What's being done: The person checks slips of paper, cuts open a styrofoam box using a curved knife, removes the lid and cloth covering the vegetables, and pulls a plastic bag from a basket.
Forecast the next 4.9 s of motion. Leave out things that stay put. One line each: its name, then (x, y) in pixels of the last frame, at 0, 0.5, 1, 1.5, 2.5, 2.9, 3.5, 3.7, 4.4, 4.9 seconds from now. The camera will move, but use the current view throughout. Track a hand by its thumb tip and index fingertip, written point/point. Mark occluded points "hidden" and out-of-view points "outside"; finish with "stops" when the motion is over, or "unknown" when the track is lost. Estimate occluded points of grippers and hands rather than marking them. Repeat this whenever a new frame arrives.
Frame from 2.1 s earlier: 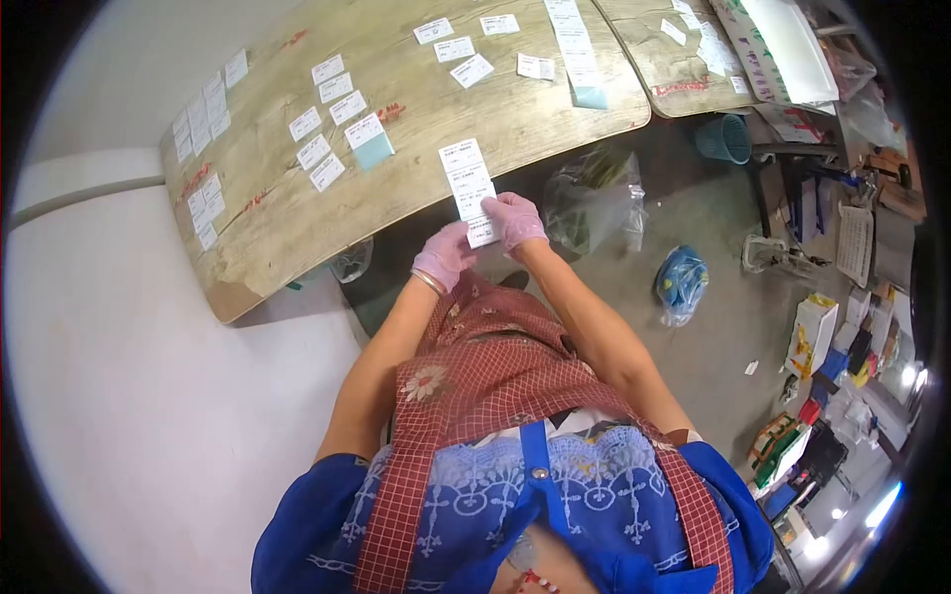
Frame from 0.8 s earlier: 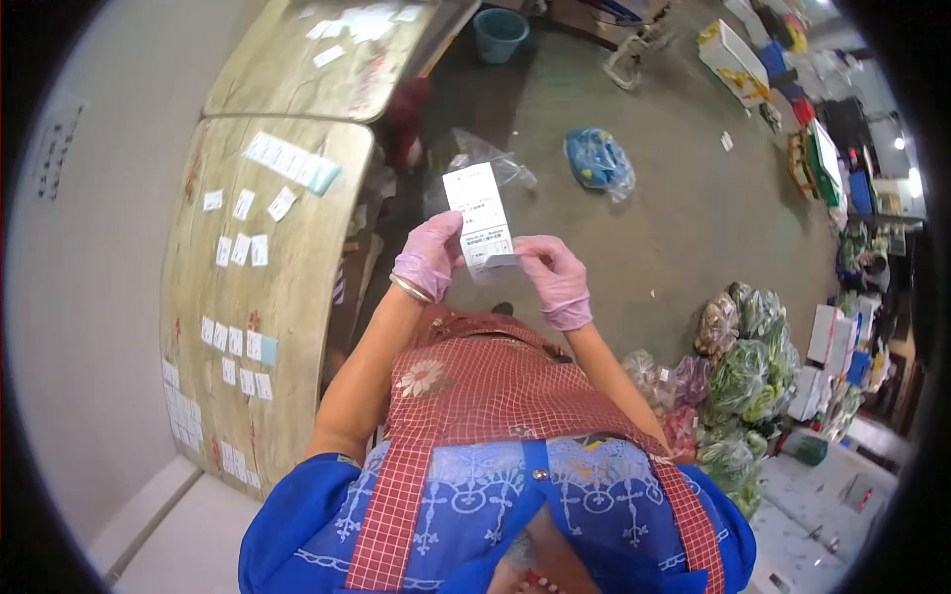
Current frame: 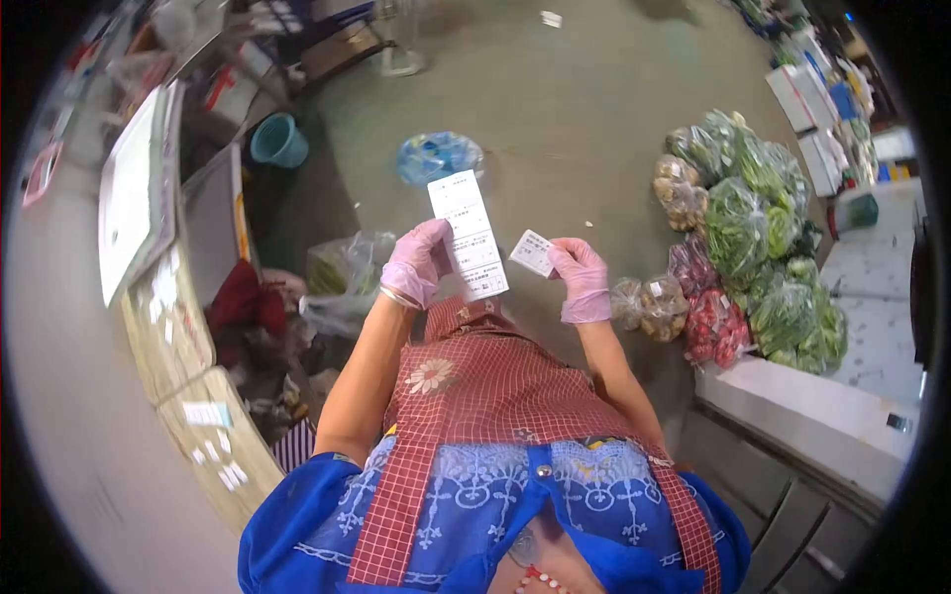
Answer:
strip of white printed labels: (468, 235) (639, 98) (711, 54) outside outside outside outside outside outside outside
small white label: (535, 252) (666, 125) (722, 50) hidden hidden hidden hidden hidden hidden hidden
left hand: (444, 218)/(455, 219) (630, 81)/(627, 89) (706, 44)/(704, 47) outside outside outside outside outside outside outside
right hand: (551, 251)/(550, 247) (680, 127)/(677, 127) (731, 53)/(727, 52) outside outside outside outside outside outside outside

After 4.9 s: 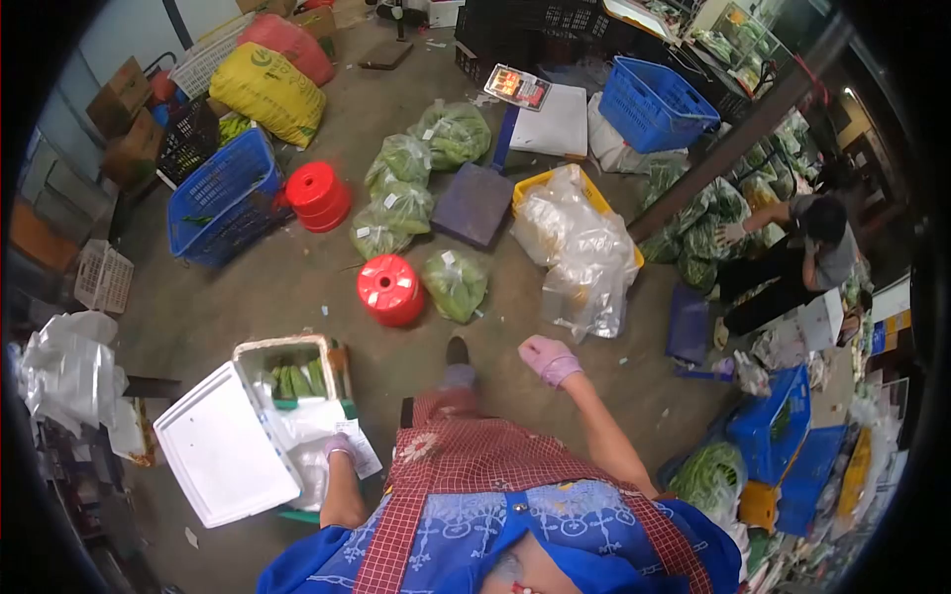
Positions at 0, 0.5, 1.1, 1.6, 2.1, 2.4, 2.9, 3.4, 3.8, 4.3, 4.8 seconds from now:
strip of white printed labels: (360, 450) (354, 283) (414, 294) (430, 279) (416, 279) (370, 280) (347, 186) (415, 154) (470, 134) (533, 115) (550, 119)
digital platform scale: (516, 88) (516, 88) (516, 88) (517, 92) (496, 87) (501, 73) (509, 76) (506, 115) (532, 109) (535, 290) (516, 383)
left hand: (348, 451)/(344, 442) (342, 275)/(341, 275) (416, 286)/(417, 300) (426, 277)/(424, 281) (424, 278)/(422, 286) (360, 287)/(361, 290) (341, 189)/(341, 191) (397, 100)/(398, 102) (451, 94)/(452, 96) (549, 113)/(550, 116) (569, 119)/(564, 120)
right hand: (526, 347)/(528, 349) (521, 195)/(521, 202) (512, 121)/(507, 117) (521, 96)/(515, 92) (506, 88)/(495, 86) (502, 74)/(497, 76) (522, 83)/(522, 87) (480, 124)/(483, 127) (524, 120)/(523, 122) (505, 311)/(501, 310) (489, 408)/(486, 406)

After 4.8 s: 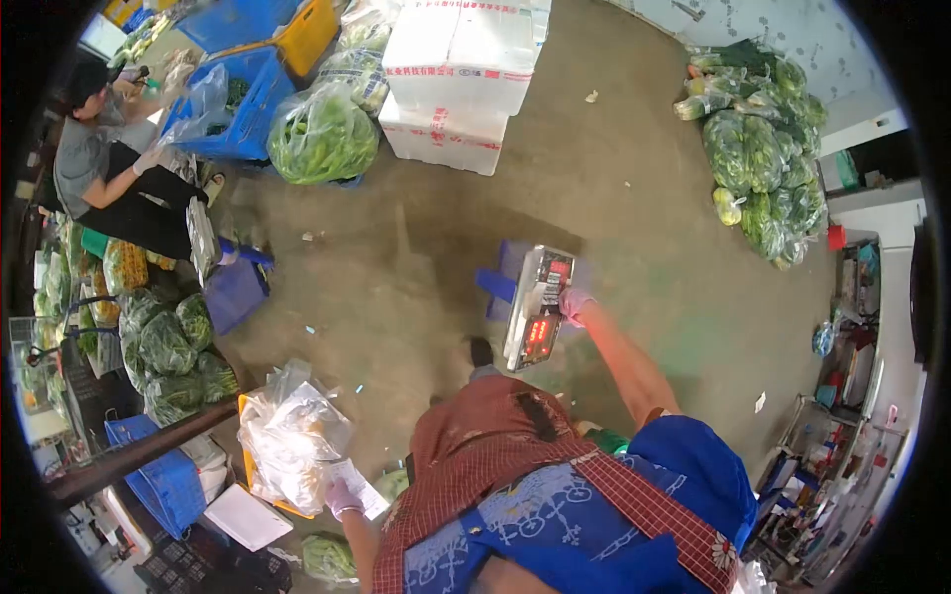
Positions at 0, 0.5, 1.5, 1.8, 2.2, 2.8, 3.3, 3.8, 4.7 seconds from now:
strip of white printed labels: (360, 489) (366, 496) (321, 387) (489, 317) (567, 385) (519, 392) (493, 366) (414, 349) (606, 415)
digital platform scale: (539, 307) (474, 294) (452, 298) stops
white styrofoam lid: (676, 391) (676, 391) (676, 391) (676, 391) (676, 391) (668, 518) (648, 360) (531, 308) (513, 295)
bundle of white plastic bags: (589, 517) (589, 517) (589, 517) (589, 517) (589, 517) (589, 517) (589, 517) (589, 517) (614, 528)
left hand: (339, 479)/(342, 481) (347, 491)/(347, 488) (316, 370)/(321, 368) (494, 299)/(495, 289) (577, 368)/(564, 360) (530, 371)/(519, 365) (499, 342)/(493, 341) (410, 332)/(407, 332) (626, 400)/(620, 398)
right hand: (563, 305)/(565, 307) (499, 291)/(499, 290) (537, 440)/(537, 439) (556, 507)/(556, 502) (618, 509)/(605, 500) (644, 500)/(643, 493) (625, 448)/(625, 445) (551, 396)/(556, 396) (604, 533)/(601, 545)

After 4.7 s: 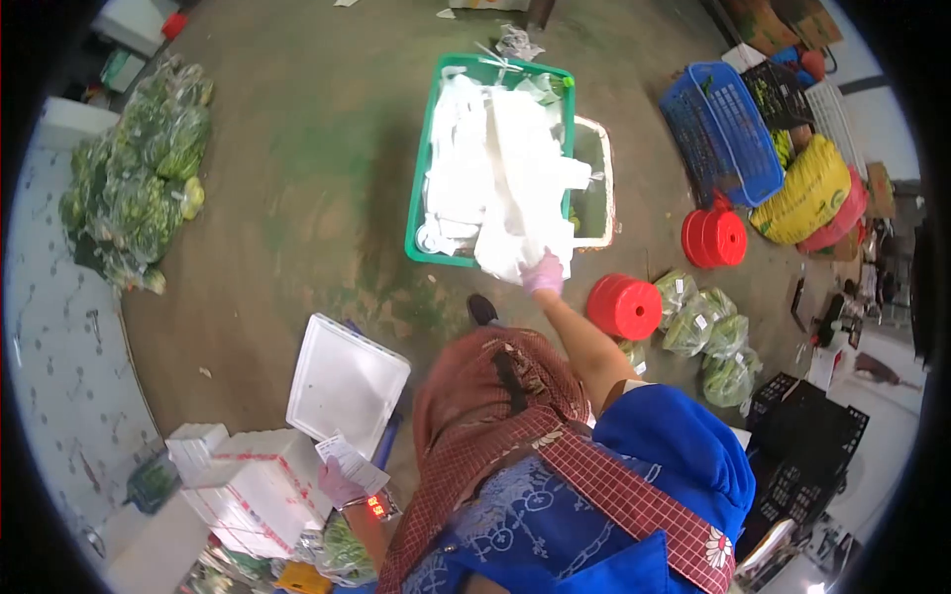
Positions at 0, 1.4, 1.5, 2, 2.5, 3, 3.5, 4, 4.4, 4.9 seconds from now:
strip of white printed labels: (354, 463) (317, 456) (347, 458) (338, 381) (327, 346) (343, 350) (343, 364) (356, 332) (392, 283) (365, 301)
bundle of white plastic bags: (528, 186) (509, 152) (493, 156) (510, 175) (496, 145) (527, 169) (494, 148) stops
left hand: (328, 458)/(332, 455) (297, 459)/(292, 455) (328, 458)/(321, 453) (318, 363)/(322, 374) (315, 330)/(313, 334) (331, 336)/(331, 340) (330, 353)/(332, 358) (347, 325)/(349, 330) (378, 276)/(381, 278) (348, 293)/(351, 295)
right hand: (523, 264)/(546, 250) (478, 239)/(478, 238) (456, 235)/(455, 226) (514, 245)/(513, 239) (446, 190)/(465, 185) (544, 221)/(564, 217) (460, 202)/(456, 196) (470, 241)/(471, 242) (472, 244)/(474, 246) (493, 244)/(498, 240)

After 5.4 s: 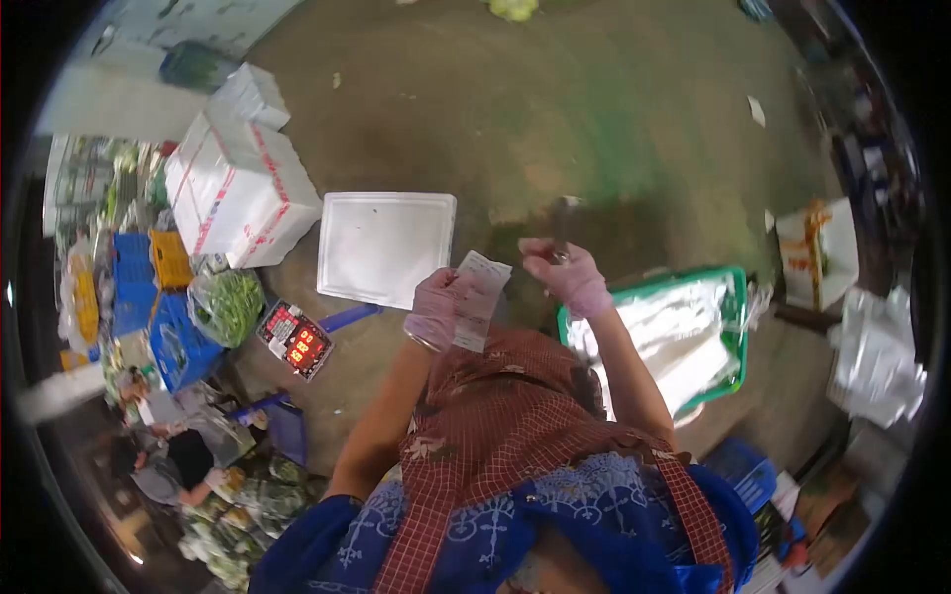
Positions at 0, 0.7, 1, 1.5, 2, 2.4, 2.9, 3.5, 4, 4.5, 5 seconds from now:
strip of white printed labels: (477, 300) (288, 231) (271, 187) (265, 190) (231, 191) (224, 158) (283, 201) (269, 221) (249, 241) (243, 236) (259, 232)
small white label: hidden hidden hidden (262, 165) (223, 178) (224, 226) (229, 271) (251, 326) stops
curved knife: (562, 235) (260, 163) (231, 146) (225, 169) (188, 195) (201, 185) (199, 277) (230, 326) (219, 309) (234, 273) (247, 260)
left hand: (469, 277)/(470, 277) (283, 225)/(283, 214) (261, 182)/(262, 180) (246, 186)/(249, 186) (217, 196)/(217, 197) (203, 178)/(209, 179) (282, 204)/(285, 203) (274, 233)/(273, 230) (254, 244)/(255, 244) (250, 235)/(250, 237) (302, 221)/(304, 219)
right hand: (529, 262)/(527, 255) (270, 193)/(276, 188) (243, 162)/(253, 161) (245, 172)/(249, 174) (210, 191)/(212, 193) (211, 172)/(209, 182) (218, 271)/(219, 270) (243, 327)/(245, 324) (238, 308)/(238, 308) (239, 251)/(243, 252) (253, 240)/(256, 241)

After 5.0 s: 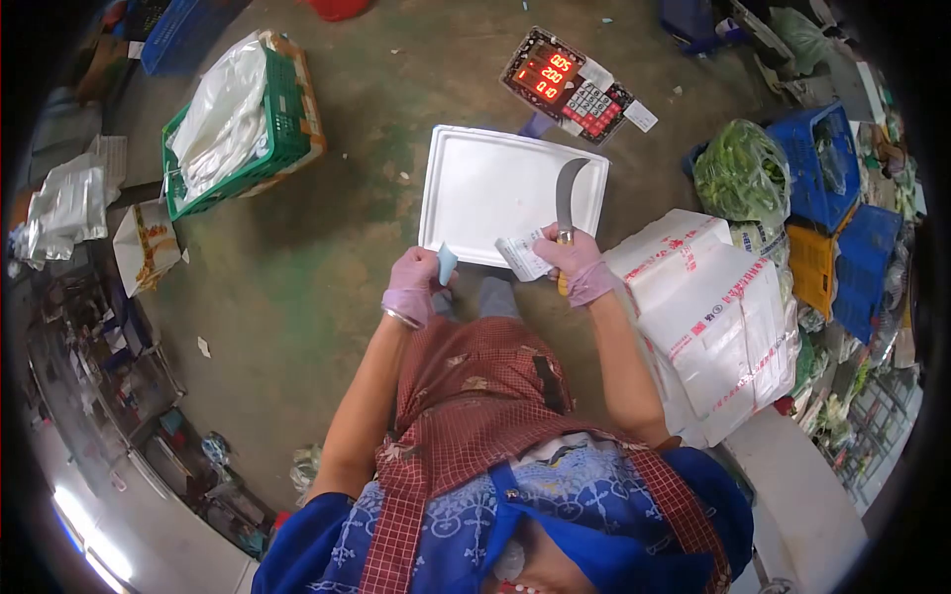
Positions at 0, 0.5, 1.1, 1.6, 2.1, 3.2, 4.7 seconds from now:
strip of white printed labels: (525, 255) (495, 283) (497, 299) (499, 306) (504, 297) (534, 223) (463, 182)
curved knife: (565, 212) (531, 229) (526, 238) (525, 243) (523, 248) (577, 208) (651, 143)
left hand: (438, 257)/(436, 259) (435, 262)/(444, 269) (498, 325)/(494, 306) (502, 326)/(495, 314) (508, 305)/(499, 299) (533, 240)/(516, 240) (464, 193)/(459, 188)
right hand: (535, 244)/(542, 241) (506, 268)/(513, 266) (501, 288)/(501, 280) (500, 292)/(499, 287) (501, 288)/(504, 291) (550, 225)/(551, 238) (627, 128)/(631, 147)

